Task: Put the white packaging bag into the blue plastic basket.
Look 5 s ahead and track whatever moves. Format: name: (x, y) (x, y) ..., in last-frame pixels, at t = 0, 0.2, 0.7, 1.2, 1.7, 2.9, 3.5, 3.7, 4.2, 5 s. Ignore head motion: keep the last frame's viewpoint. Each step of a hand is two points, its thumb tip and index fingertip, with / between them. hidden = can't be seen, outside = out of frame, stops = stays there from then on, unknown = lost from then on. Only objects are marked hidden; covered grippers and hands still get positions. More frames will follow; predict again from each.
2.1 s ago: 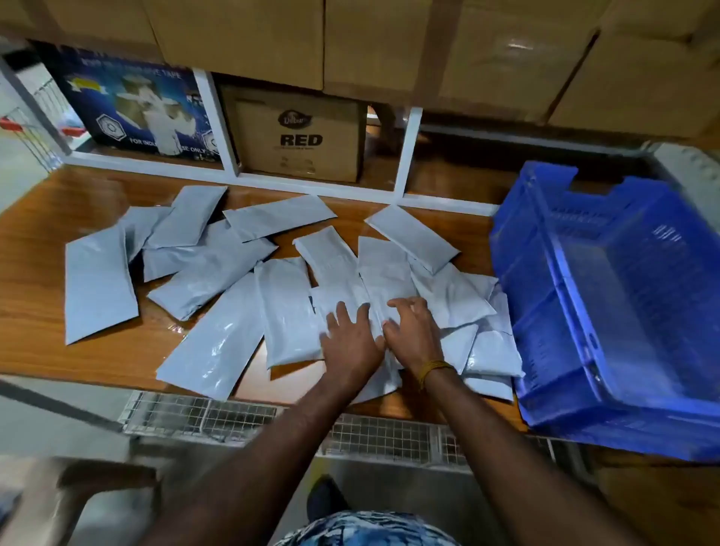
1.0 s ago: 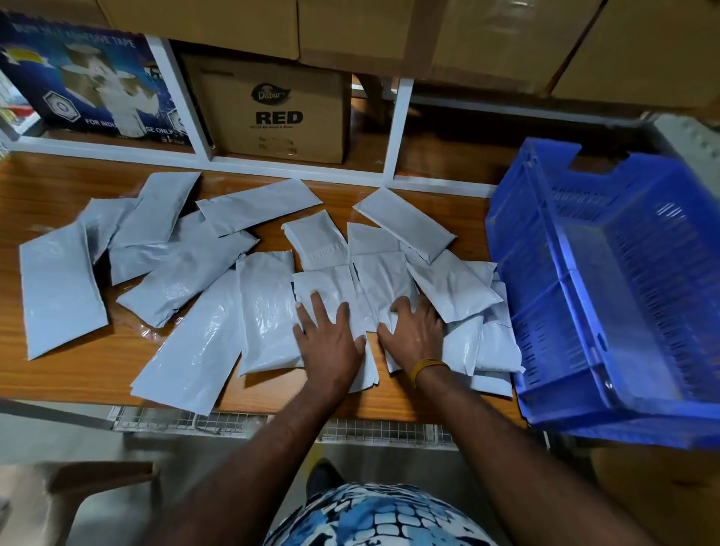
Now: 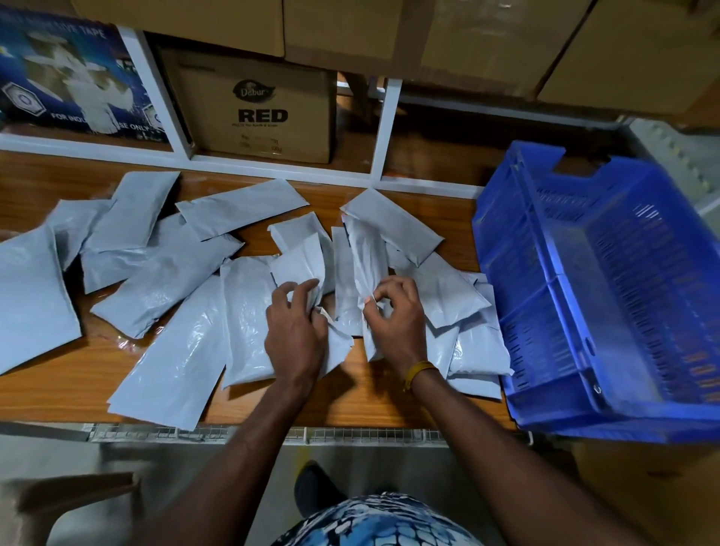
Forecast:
white packaging bag: (313, 302) (325, 280) (659, 216) (595, 276) (562, 306) (565, 320) stops
white packaging bag: (370, 281) (387, 253) outside (606, 276) (580, 307) (586, 311) stops
white packaging bag: (345, 284) (345, 284) (345, 284) (345, 284) (345, 284) (379, 275) (356, 280) (353, 282) (472, 230) (620, 253)
white packaging bag: (446, 289) (446, 289) (446, 289) (446, 289) (446, 289) (430, 275) (427, 288) (430, 292) (545, 231) (642, 255)
left hand: (315, 312)/(314, 282) (324, 291)/(320, 261) (588, 224)/(593, 180) (576, 262)/(564, 253) (552, 295)/(536, 278) (394, 273)/(374, 266) (373, 280)/(358, 264) (375, 284)/(356, 267) (455, 233)/(438, 215) (614, 239)/(579, 227)
right hand: (372, 300)/(378, 302) (390, 272)/(397, 277) outside (615, 271)/(618, 267) (570, 304)/(572, 303) (403, 283)/(421, 266) (411, 296)/(423, 282) (415, 294)/(426, 283) (527, 240)/(536, 227) (624, 255)/(635, 252)

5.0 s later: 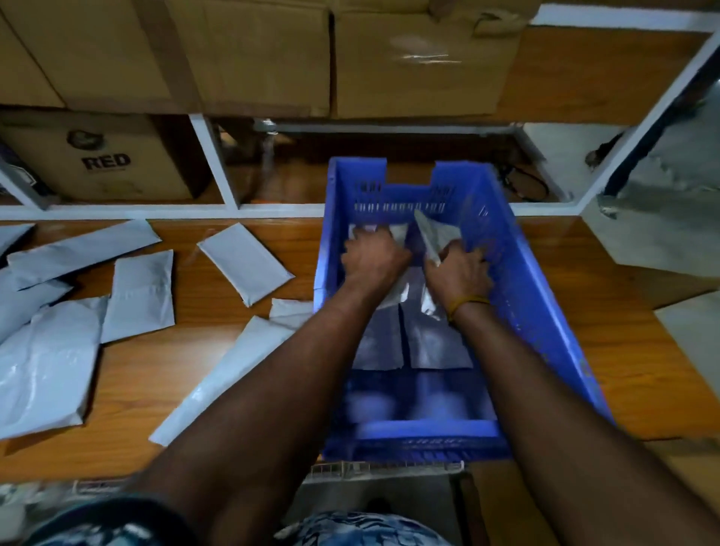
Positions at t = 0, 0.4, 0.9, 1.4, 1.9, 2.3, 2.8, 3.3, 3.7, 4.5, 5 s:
white packaging bag: (379, 259) (374, 309) (366, 323) (366, 323) (366, 323) (366, 323) (366, 323) (366, 323) (366, 323) hidden hidden
white packaging bag: (436, 257) (429, 310) (425, 320) (425, 320) (425, 320) (425, 320) (425, 320) (425, 320) (425, 320) (425, 320) hidden
white packaging bag: (223, 381) (223, 381) (223, 381) (223, 381) (233, 382) (224, 370) (212, 373) (154, 255) (335, 219) (378, 311) (376, 314)
white packaging bag: (292, 314) (292, 314) (292, 314) (292, 314) (245, 366) (259, 368) (251, 373) (177, 273) (408, 232) (435, 319) (433, 317)
left hand: (408, 244)/(384, 235) (392, 301)/(375, 284) (398, 254)/(397, 244) (226, 340)/(230, 321) (257, 394)/(255, 346) (246, 365)/(239, 336) (230, 376)/(231, 343) (176, 257)/(165, 221) (357, 221)/(349, 182) (391, 302)/(379, 286) (397, 256)/(395, 243)
right hand: (430, 258)/(448, 254) (418, 310)/(434, 297) (422, 245)/(431, 240) (255, 266)/(254, 252) (266, 347)/(269, 318) (254, 367)/(282, 338) (249, 376)/(272, 342) (210, 289)/(236, 241) (397, 246)/(428, 203) (421, 313)/(430, 293) (416, 246)/(426, 234)

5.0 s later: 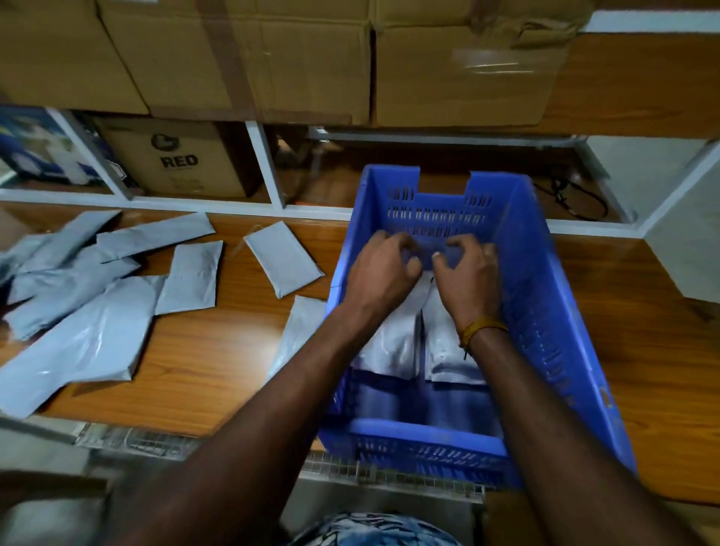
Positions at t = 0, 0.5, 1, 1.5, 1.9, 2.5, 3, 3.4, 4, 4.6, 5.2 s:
white packaging bag: (191, 277) (191, 277) (191, 277) (187, 274) (185, 308) (199, 315) (189, 245) (278, 219) (395, 288) (392, 305) (392, 305)
white packaging bag: (296, 338) (296, 338) (296, 338) (305, 361) (254, 353) (250, 352) (232, 276) (341, 238) (456, 308) (450, 336) (450, 336)
left hand: (415, 261)/(415, 249) (288, 267)/(298, 256) (231, 296)/(237, 288) (218, 308)/(210, 284) (199, 329)/(203, 321) (208, 339)/(213, 307) (199, 270)/(198, 242) (292, 259)/(286, 218) (418, 285)/(403, 262) (414, 292)/(412, 274) (214, 286)/(221, 273)
right hand: (437, 253)/(449, 243) (318, 261)/(321, 245) (240, 297)/(257, 277) (270, 343)/(305, 321) (227, 341)/(254, 317) (233, 347)/(256, 327) (233, 274)/(243, 253) (337, 244)/(358, 217) (440, 285)/(457, 281) (425, 289)/(439, 277) (247, 275)/(252, 256)

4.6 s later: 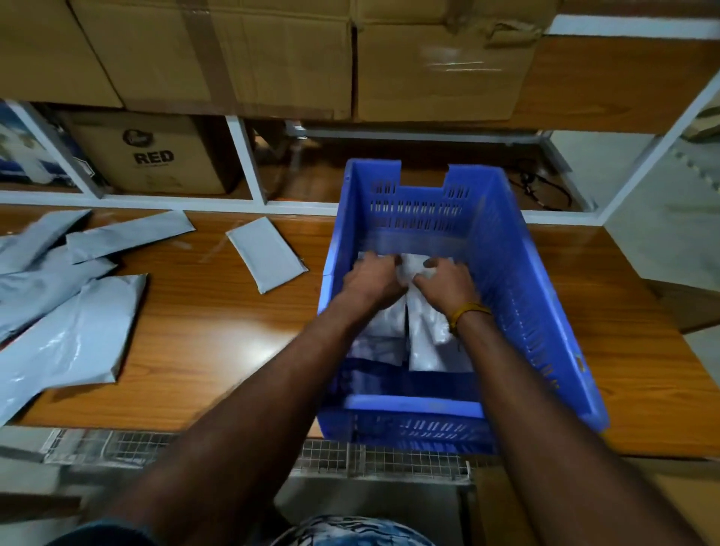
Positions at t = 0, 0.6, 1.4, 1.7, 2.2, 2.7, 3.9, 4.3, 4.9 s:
white packaging bag: (31, 355) (31, 355) (22, 349) (40, 348) (52, 346) (65, 283) (381, 262) (384, 304) (347, 323)
white packaging bag: (99, 330) (99, 330) (93, 326) (121, 325) (130, 322) (139, 263) (452, 265) (439, 307) (443, 308)
left hand: (402, 278)/(398, 262) (206, 276)/(214, 263) (33, 340)/(42, 329) (47, 349)/(50, 334) (60, 348)/(62, 322) (67, 272)/(68, 245) (408, 251)/(396, 238) (403, 294)/(388, 279) (298, 257)/(307, 250)
right hand: (412, 276)/(424, 264) (242, 264)/(246, 245) (54, 328)/(71, 307) (80, 342)/(104, 309) (96, 334)/(124, 304) (101, 275)/(137, 245) (427, 267)/(456, 258) (411, 300)/(440, 290) (341, 241)/(346, 232)

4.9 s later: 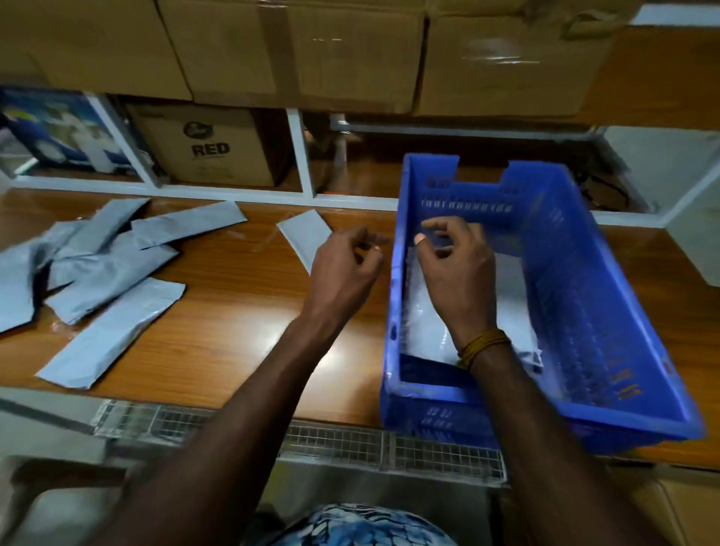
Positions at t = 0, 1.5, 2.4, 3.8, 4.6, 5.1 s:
white packaging bag: (112, 332) (159, 323) (204, 296) (182, 330) (159, 306) (330, 243)
white packaging bag: (306, 238) (306, 238) (314, 238) (273, 320) (257, 281) (427, 222)
left hand: (376, 249)/(384, 242) (155, 340)/(156, 319) (215, 276)/(211, 268) (187, 316)/(185, 302) (166, 302)/(155, 277) (342, 242)/(329, 210)
right hand: (422, 233)/(427, 225) (196, 326)/(207, 303) (292, 258)/(308, 237) (227, 325)/(260, 303) (206, 301)/(238, 272) (388, 256)/(430, 217)

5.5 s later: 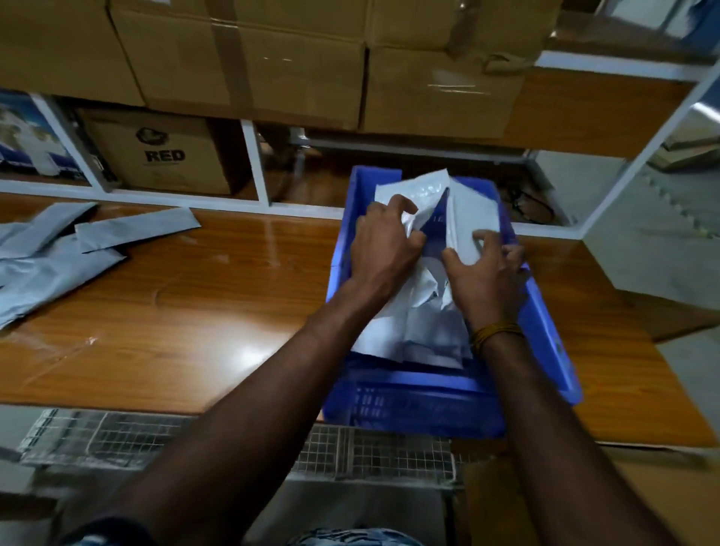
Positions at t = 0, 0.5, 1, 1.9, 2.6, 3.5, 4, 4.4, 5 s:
white packaging bag: (411, 231) (388, 293) (377, 311) hidden hidden hidden hidden hidden hidden
white packaging bag: (470, 239) (431, 303) (420, 304) (420, 304) hidden hidden hidden hidden hidden
white packaging bag: (54, 281) (54, 281) (54, 281) (54, 281) (54, 281) (55, 280) (54, 277) (39, 253) outside
white packaging bag: (137, 227) (137, 227) (137, 227) (137, 227) (137, 227) (136, 235) (131, 237) (119, 208) (71, 244)
left hand: (416, 233)/(410, 208) (409, 299)/(388, 285) (364, 255)/(371, 246) outside/(8, 321) outside/(2, 288) (68, 283)/(69, 255) (77, 282)/(65, 254) (57, 256)/(38, 236) (5, 265)/outside
right hand: (448, 250)/(477, 237) (407, 297)/(442, 289) (404, 259)/(406, 248) (59, 308)/(55, 293) (50, 295)/(51, 277) (129, 248)/(138, 230) (129, 258)/(139, 238) (112, 224)/(124, 209) (63, 257)/(82, 237)

